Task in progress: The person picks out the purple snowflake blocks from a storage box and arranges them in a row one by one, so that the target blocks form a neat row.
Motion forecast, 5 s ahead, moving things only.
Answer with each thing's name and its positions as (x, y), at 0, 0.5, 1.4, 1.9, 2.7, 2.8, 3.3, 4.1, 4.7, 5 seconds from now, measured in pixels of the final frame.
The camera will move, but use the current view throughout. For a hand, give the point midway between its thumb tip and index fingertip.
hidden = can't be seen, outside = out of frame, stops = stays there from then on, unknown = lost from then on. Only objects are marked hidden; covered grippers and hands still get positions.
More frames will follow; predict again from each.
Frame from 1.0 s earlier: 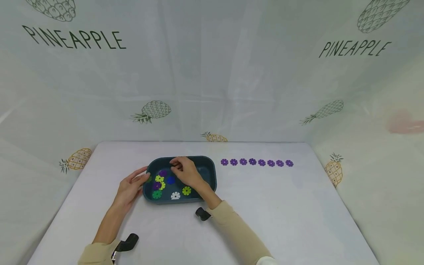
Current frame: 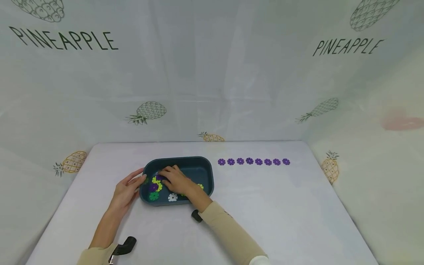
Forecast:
purple snowflake block: (160, 177) (159, 180) (161, 180) (172, 178) (197, 159) (202, 158) (223, 154) (255, 153) (279, 156) (289, 159)
right hand: (159, 180) (157, 185) (160, 183) (172, 178) (198, 160) (203, 158) (225, 154) (259, 153) (285, 158) (294, 160)

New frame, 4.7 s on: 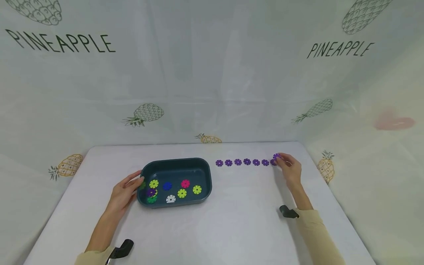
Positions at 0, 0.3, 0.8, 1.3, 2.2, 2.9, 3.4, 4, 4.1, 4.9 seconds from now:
purple snowflake block: (276, 157) (285, 159) (292, 161) (292, 161) hidden (291, 162) stops
right hand: (281, 158) (290, 161) (298, 162) (298, 162) (293, 160) (275, 158) (260, 156) (235, 154) (231, 155) (194, 162)

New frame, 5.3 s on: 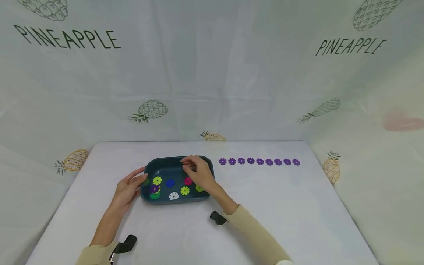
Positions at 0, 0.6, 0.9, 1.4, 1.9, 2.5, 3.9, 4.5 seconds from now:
purple snowflake block: (154, 189) (154, 189) (154, 189) (154, 189) (155, 189) (157, 188) (176, 169) (196, 161)
right hand: (182, 166) (165, 173) (160, 178) (154, 186) (152, 192) (155, 189) (174, 170) (196, 162)

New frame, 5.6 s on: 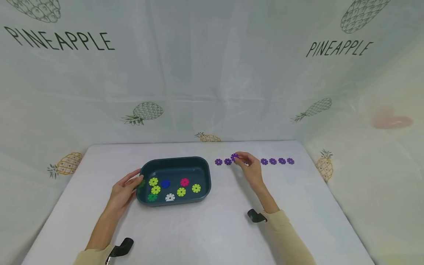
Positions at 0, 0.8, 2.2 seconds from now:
purple snowflake block: (235, 157) (267, 155) (300, 160)
right hand: (237, 158) (272, 156) (306, 161)

